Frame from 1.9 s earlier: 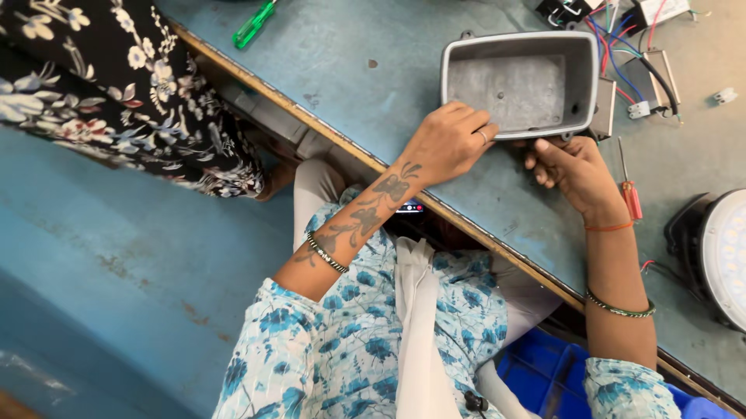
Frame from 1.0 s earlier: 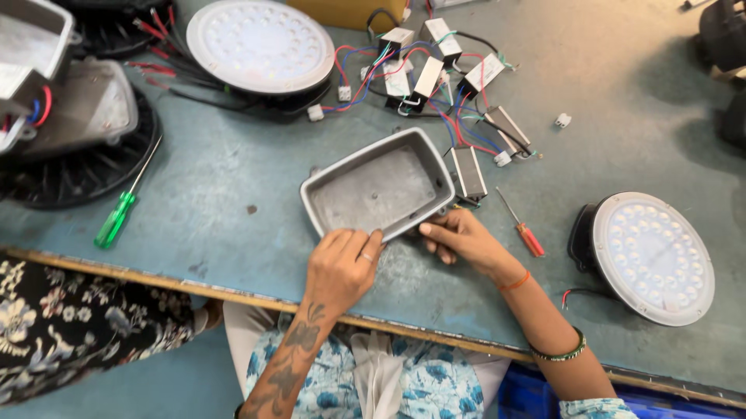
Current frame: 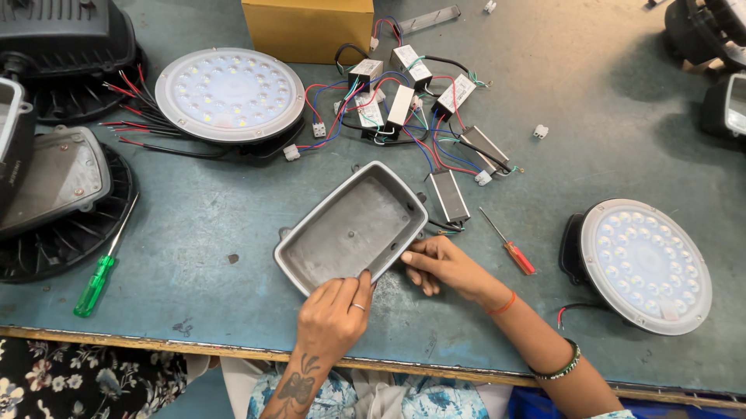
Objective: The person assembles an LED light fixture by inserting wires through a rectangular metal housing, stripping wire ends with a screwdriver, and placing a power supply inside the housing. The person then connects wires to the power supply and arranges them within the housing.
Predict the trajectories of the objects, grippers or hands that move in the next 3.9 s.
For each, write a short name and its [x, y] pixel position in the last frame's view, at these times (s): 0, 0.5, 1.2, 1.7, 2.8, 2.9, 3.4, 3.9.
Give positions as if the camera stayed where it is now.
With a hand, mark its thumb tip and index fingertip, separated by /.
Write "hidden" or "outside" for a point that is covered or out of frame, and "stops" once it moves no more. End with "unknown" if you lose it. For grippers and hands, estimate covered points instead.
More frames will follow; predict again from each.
grey rectangular metal housing: [351, 232] [345, 231] [343, 228] [340, 231] [342, 231] [342, 231] [341, 229] [333, 226]
left hand: [367, 284]/[365, 273] [364, 284]/[361, 272] [367, 281]/[362, 267] [366, 283]/[362, 270] [364, 283]/[359, 271] [365, 284]/[359, 270] [362, 285]/[358, 271] [321, 282]/[325, 270]
right hand: [405, 257]/[397, 266] [396, 259]/[401, 271] [401, 252]/[393, 249] [401, 256]/[392, 256] [395, 260]/[394, 246] [401, 255]/[395, 245] [416, 239]/[410, 229] [430, 230]/[414, 226]

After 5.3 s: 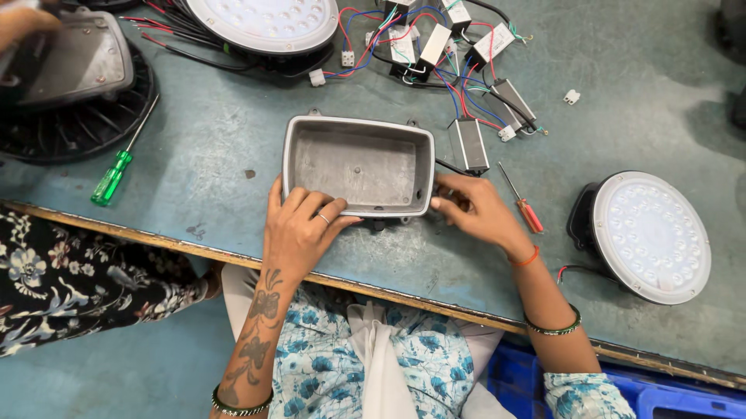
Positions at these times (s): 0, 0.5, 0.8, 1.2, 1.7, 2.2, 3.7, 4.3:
right hand: [433, 205]/[432, 185] [434, 212]/[437, 186] [432, 213]/[438, 192] [432, 214]/[435, 192] [433, 215]/[433, 194] [432, 211]/[433, 197] [442, 211]/[444, 195] [461, 181]/[475, 149]

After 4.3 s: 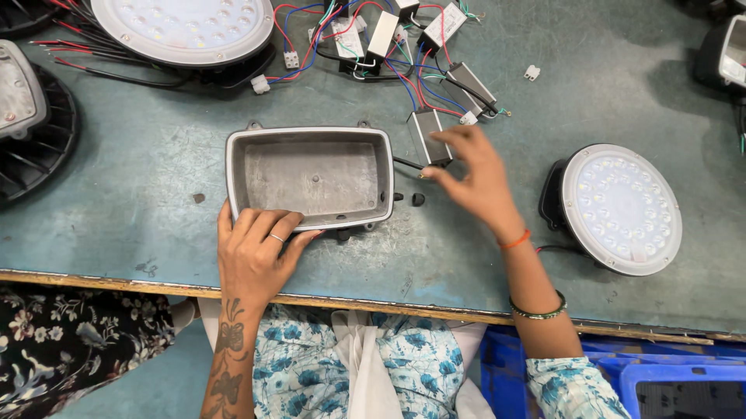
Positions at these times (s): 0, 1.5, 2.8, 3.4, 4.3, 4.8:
black cable gland nut: [417, 199] [417, 199] [417, 199] [411, 189] [401, 173] [400, 191]
left hand: [314, 232]/[296, 219] [313, 228]/[290, 203] [336, 232]/[319, 209] [419, 200]/[418, 190] [409, 182]/[393, 168] [407, 196]/[400, 182]
right hand: [424, 172]/[434, 136] [414, 178]/[407, 170] [434, 164]/[425, 156] [446, 159]/[441, 154] [440, 164]/[438, 154] [443, 161]/[442, 149]

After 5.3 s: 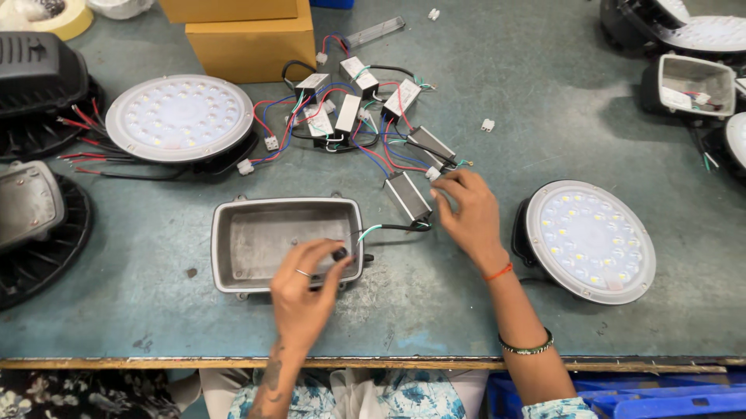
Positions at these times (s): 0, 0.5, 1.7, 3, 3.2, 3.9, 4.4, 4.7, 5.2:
round LED lamp with cable: [590, 242] [590, 242] [522, 231] [505, 240] [506, 242] [505, 246] [505, 248] [509, 248] [512, 247]
black cable gland nut: [339, 254] hidden hidden hidden hidden [377, 267] [378, 270] [380, 274] [393, 253]
left hand: [345, 261]/[337, 245] [390, 285]/[388, 271] [388, 289]/[383, 273] [391, 274]/[383, 258] [394, 269]/[384, 253] [383, 274]/[378, 257] [383, 276]/[379, 262] [390, 280]/[385, 266] [395, 262]/[392, 250]
right hand: [433, 194]/[434, 186] [418, 213]/[416, 174] [411, 251]/[410, 240] [409, 250]/[411, 249] [409, 253]/[409, 253] [410, 262]/[410, 260] [402, 271]/[402, 266] [398, 273]/[397, 265] [415, 255]/[410, 244]

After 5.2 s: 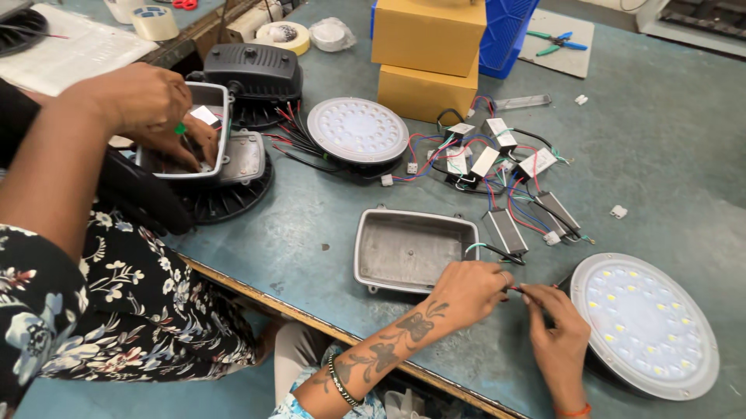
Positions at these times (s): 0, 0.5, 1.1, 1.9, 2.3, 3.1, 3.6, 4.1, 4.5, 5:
grey rectangular metal housing: [416, 253] [416, 253] [416, 253] [416, 253] [416, 253] [411, 257] [416, 266] stops
black cable gland nut: [508, 287] [513, 296] [506, 303] hidden hidden hidden hidden hidden hidden hidden
left hand: [506, 297]/[506, 286] [522, 307]/[522, 278] [510, 307]/[498, 291] [502, 301]/[492, 297] [499, 299]/[490, 295] [456, 306]/[458, 298] [464, 314]/[466, 304] stops
right hand: [529, 298]/[527, 286] [528, 307]/[537, 292] [515, 312]/[519, 285] [530, 307]/[530, 294] [519, 306]/[521, 293] [512, 310]/[507, 289] [513, 308]/[513, 298] unknown

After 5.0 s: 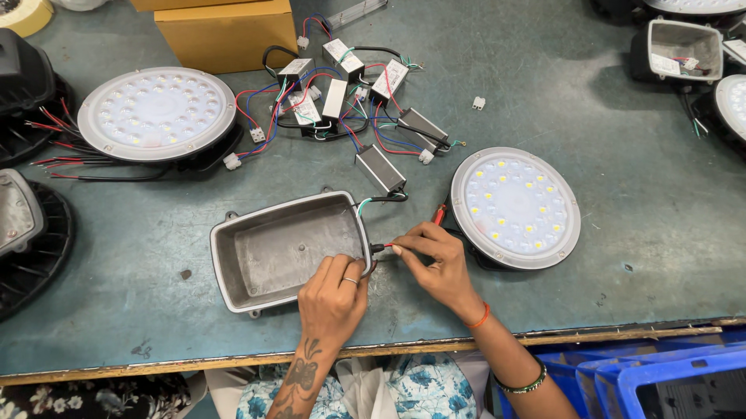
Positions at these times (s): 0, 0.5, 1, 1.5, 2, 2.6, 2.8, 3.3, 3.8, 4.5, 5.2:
grey rectangular metal housing: [291, 251] [297, 249] [299, 251] [303, 250] [308, 243] [309, 233] [303, 229] [307, 232] [316, 239] stops
left hand: [362, 274]/[361, 265] [366, 276]/[366, 267] [368, 282]/[369, 273] [373, 272]/[372, 265] [373, 274]/[375, 265] [366, 276]/[369, 269] [362, 271]/[365, 262] [368, 270]/[371, 265] [384, 262]/[386, 253] [380, 266]/[382, 257] [381, 273]/[383, 264]
right hand: [399, 251]/[397, 241] [399, 257]/[397, 250] [398, 257]/[403, 256] [411, 246]/[411, 225] [405, 255]/[402, 246] [400, 264]/[400, 249] [402, 257]/[409, 247] [407, 252]/[408, 246] [418, 233]/[415, 237] [414, 236]/[415, 245] [412, 241]/[416, 250]

